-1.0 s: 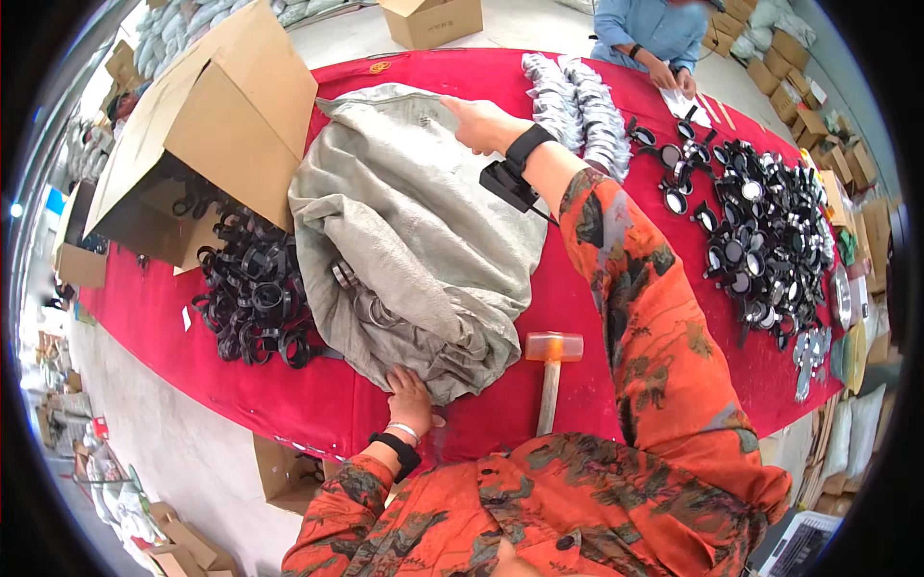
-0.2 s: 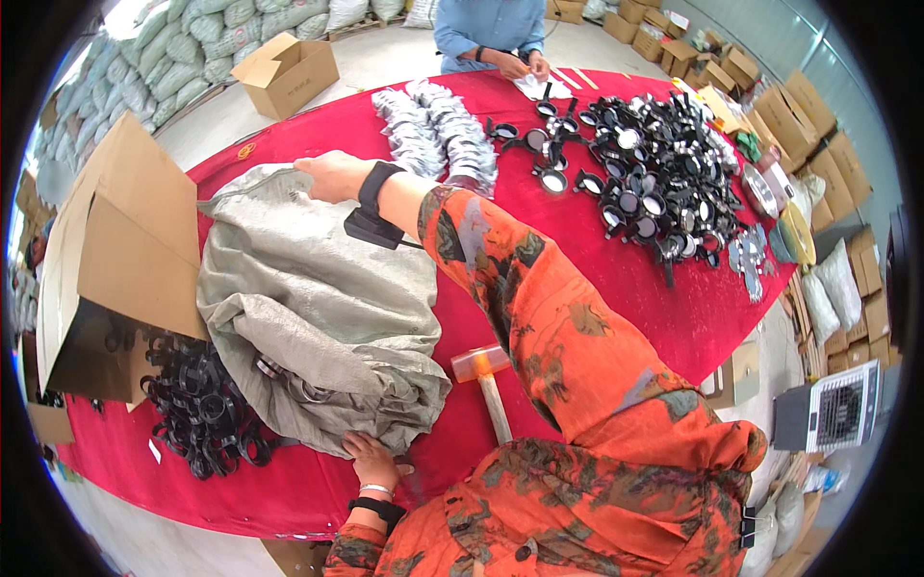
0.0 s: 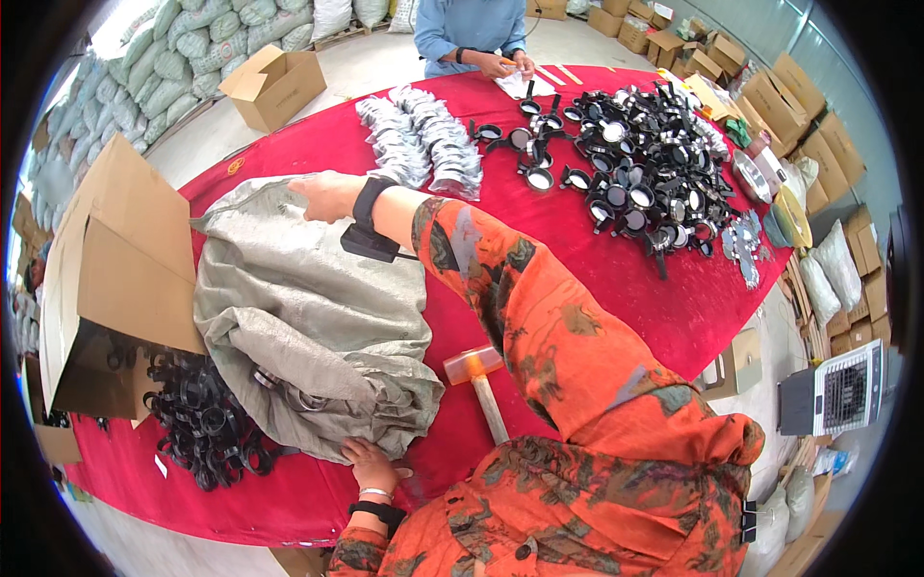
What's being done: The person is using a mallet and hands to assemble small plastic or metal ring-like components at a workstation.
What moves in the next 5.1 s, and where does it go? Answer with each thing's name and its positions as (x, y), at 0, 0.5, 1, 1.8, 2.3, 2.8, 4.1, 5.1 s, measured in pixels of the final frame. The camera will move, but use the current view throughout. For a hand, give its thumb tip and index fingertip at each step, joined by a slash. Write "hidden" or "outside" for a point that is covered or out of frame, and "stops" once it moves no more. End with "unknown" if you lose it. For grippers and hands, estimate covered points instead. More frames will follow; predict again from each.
right hand: (306, 217)/(290, 187) (337, 206)/(320, 176) (314, 216)/(301, 185) (325, 232)/(314, 206) (365, 239)/(357, 231) (364, 249)/(362, 243) (395, 242)/(392, 240) (440, 164)/(441, 160)

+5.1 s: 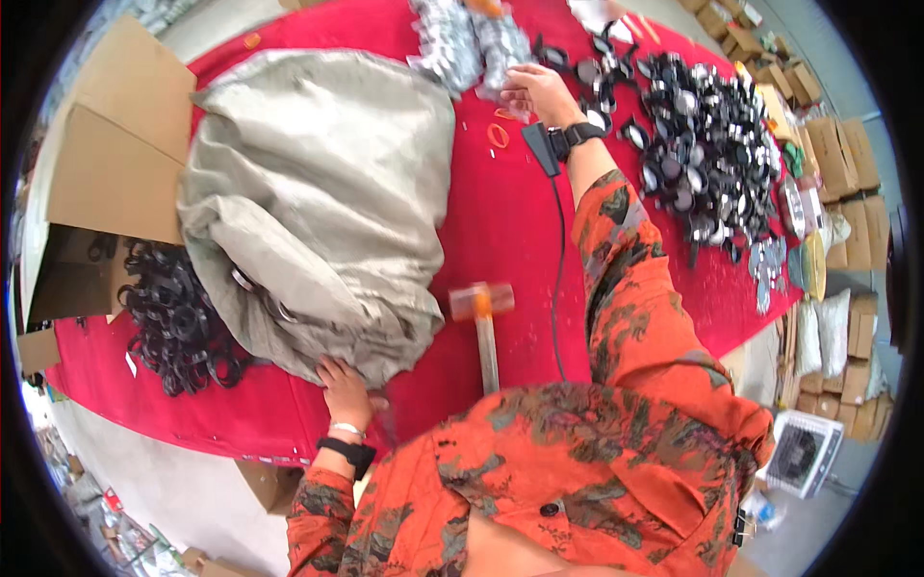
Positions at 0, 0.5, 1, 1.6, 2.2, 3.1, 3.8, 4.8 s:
orange rubber bands: (500, 130) (500, 130) (503, 138) (512, 191) (433, 413) (436, 399) stops
left hand: (383, 402)/(339, 354) (380, 405)/(335, 354) (383, 405)/(336, 355) (379, 400)/(341, 352) (427, 416)/(426, 409) (310, 476)/(306, 434) (96, 505)/(120, 544) (366, 380)/(373, 372)
right hand: (518, 75)/(517, 72) (518, 136)/(520, 126) (508, 133)/(512, 125) (520, 179)/(512, 171) (441, 397)/(428, 388) (438, 423)/(434, 387) (523, 525)/(525, 418) (421, 366)/(437, 326)

